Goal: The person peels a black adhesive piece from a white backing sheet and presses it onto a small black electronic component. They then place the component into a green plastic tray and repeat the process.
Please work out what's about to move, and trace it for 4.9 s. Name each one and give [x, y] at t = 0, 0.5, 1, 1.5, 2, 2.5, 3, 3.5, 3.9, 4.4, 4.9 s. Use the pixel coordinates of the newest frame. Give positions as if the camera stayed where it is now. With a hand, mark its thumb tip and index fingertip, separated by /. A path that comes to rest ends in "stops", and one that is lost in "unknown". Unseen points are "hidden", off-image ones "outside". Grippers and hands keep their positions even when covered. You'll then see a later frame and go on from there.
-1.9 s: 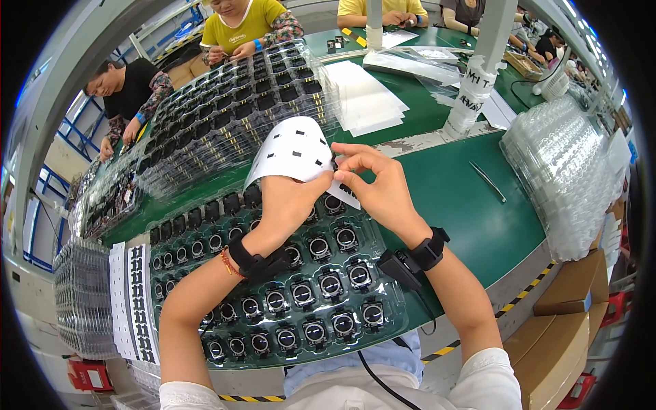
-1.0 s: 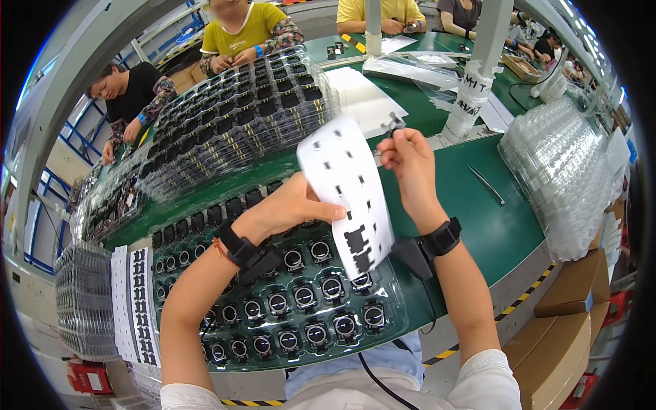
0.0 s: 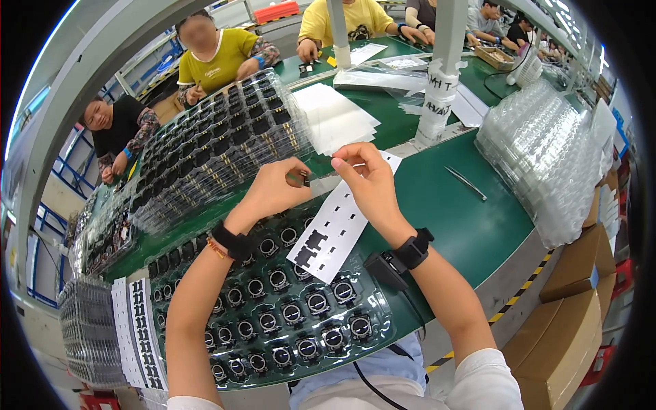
white backing sheet: [340, 218] [340, 218] [340, 218] [340, 218] [341, 214] [333, 196] [317, 136] [265, 156] [275, 166] [274, 167] [273, 174]
black adhesive piece: [334, 157] [309, 177] [310, 181] [300, 174] [297, 181] [299, 192] hidden hidden hidden hidden hidden
black adhesive piece: [316, 240] [316, 240] [316, 240] [316, 240] [313, 237] [317, 223] [334, 200] [321, 180] [314, 178] [309, 182] [307, 187]
black adhesive piece: [305, 256] [305, 256] [305, 256] [305, 256] [303, 253] [312, 242] [338, 217] hidden hidden hidden [321, 207]
small black electronic component: [296, 178] [301, 181] [304, 183] [297, 177] [296, 183] [299, 194] hidden hidden hidden hidden hidden
left hand: [308, 195]/[303, 174] [303, 196]/[297, 169] [309, 198]/[303, 173] [297, 179]/[292, 164] [300, 175]/[297, 166] [299, 194]/[291, 186] [315, 197]/[325, 189] [307, 184]/[308, 176] [305, 182]/[307, 175] [297, 185]/[301, 182] [305, 196]/[304, 185]
right hand: [338, 161]/[339, 156] [322, 180]/[323, 177] [322, 183]/[322, 181] [330, 182]/[322, 169] [345, 203]/[356, 194] [335, 194]/[341, 177] [345, 161]/[340, 131] [319, 192]/[320, 178] [320, 186]/[322, 179] [316, 193]/[317, 186] [316, 189]/[317, 191]

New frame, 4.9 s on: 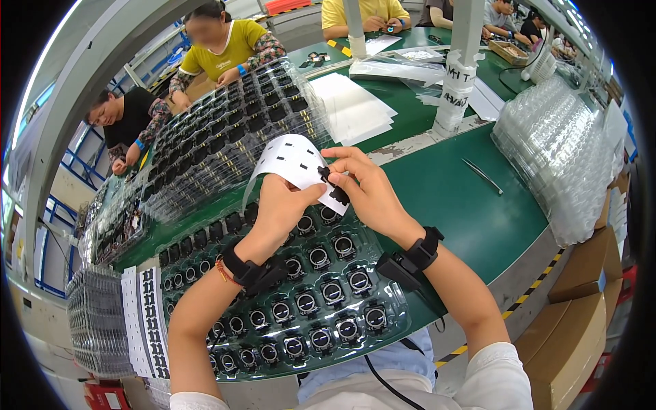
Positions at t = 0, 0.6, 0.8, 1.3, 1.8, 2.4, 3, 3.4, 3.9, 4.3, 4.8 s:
white backing sheet: [290, 161] [286, 160] [285, 160] [290, 162] [284, 161] [349, 155] stops
black adhesive piece: [325, 174] [330, 171] [330, 170] [332, 167] [329, 171] [348, 146] [331, 165] [323, 165] [315, 173] [318, 174] [307, 178]
black adhesive piece: [339, 195] [338, 190] [339, 189] [337, 192] [335, 195] [370, 175] [402, 158] stops
small black electronic component: [329, 214] [329, 214] [329, 214] [329, 214] [329, 214] [329, 214] [334, 208] [314, 179] [311, 178] [316, 178] [308, 180]
left hand: [322, 184]/[321, 173] [319, 181]/[316, 173] [319, 179]/[315, 170] [325, 179]/[321, 172] [315, 176]/[313, 169] [331, 202]/[326, 190] [333, 216]/[327, 200] [311, 199]/[304, 168] [313, 196]/[299, 170] [320, 195]/[304, 174] [302, 183]/[293, 171]
right hand: [334, 176]/[334, 179] [336, 171]/[329, 177] [337, 169]/[326, 175] [334, 173]/[338, 176] [333, 171]/[330, 181] [356, 152]/[354, 148] [344, 166]/[345, 160] [337, 170]/[342, 166] [328, 183]/[332, 179] [329, 180]/[332, 179] [345, 167]/[344, 168]

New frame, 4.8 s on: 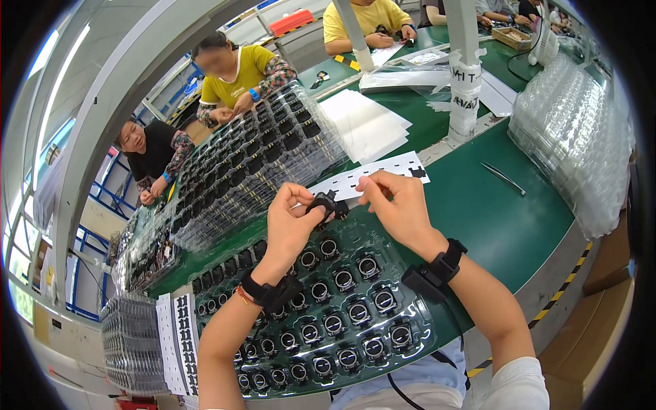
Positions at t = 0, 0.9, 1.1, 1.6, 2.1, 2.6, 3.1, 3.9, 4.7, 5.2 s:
white backing sheet: [364, 178] [357, 164] [351, 163] [343, 166] [326, 171] [320, 169] [312, 174] [314, 175] [326, 185] [316, 183]
black adhesive piece: [326, 204] [348, 226] [347, 226] [350, 230] [353, 235] stops
black adhesive piece: [417, 173] hidden hidden hidden [358, 215] [349, 195] [343, 200] [353, 194] [349, 185] [344, 185]
small black electronic component: [326, 207] [348, 229] [348, 229] [350, 232] stops
left hand: [322, 209]/[312, 197] [350, 226]/[346, 214] [354, 230]/[349, 217] [352, 229]/[348, 211] [333, 193]/[334, 182] [335, 202]/[342, 201] [338, 206]/[341, 196] [333, 208]/[338, 203] [343, 218]/[348, 208] [334, 208]/[344, 203]
right hand: [362, 189]/[361, 190] [388, 179]/[385, 173] [381, 180]/[379, 174] [373, 185]/[370, 177] [355, 201]/[350, 182] [354, 200]/[358, 177] [351, 212]/[353, 202] [358, 198]/[355, 200] [355, 189]/[354, 190] [354, 188]/[350, 190]

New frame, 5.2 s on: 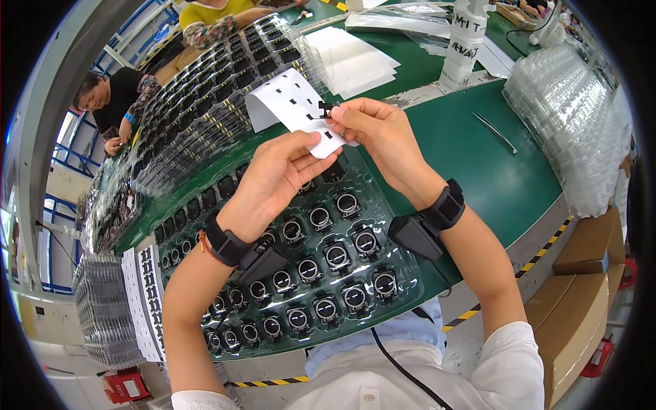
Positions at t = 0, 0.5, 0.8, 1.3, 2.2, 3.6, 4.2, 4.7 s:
white backing sheet: [294, 106] [294, 106] [289, 105] [290, 105] [290, 109] [337, 157] [334, 152] [334, 152]
black adhesive piece: [327, 109] [330, 105] [325, 111] [323, 111] [318, 122] [346, 94] [331, 121] [309, 148]
left hand: [313, 135]/[324, 132] [312, 133]/[321, 133] [307, 129]/[315, 128] [309, 129]/[316, 130] [318, 134]/[320, 131] [311, 192]/[307, 193] [308, 183]/[288, 172] [318, 180]/[299, 162]
right hand: [338, 114]/[332, 116] [342, 106]/[337, 111] [338, 108]/[333, 112] [337, 116]/[331, 114] [332, 125]/[330, 125] [353, 96]/[344, 95] [340, 113]/[334, 106] [321, 151]/[321, 146]

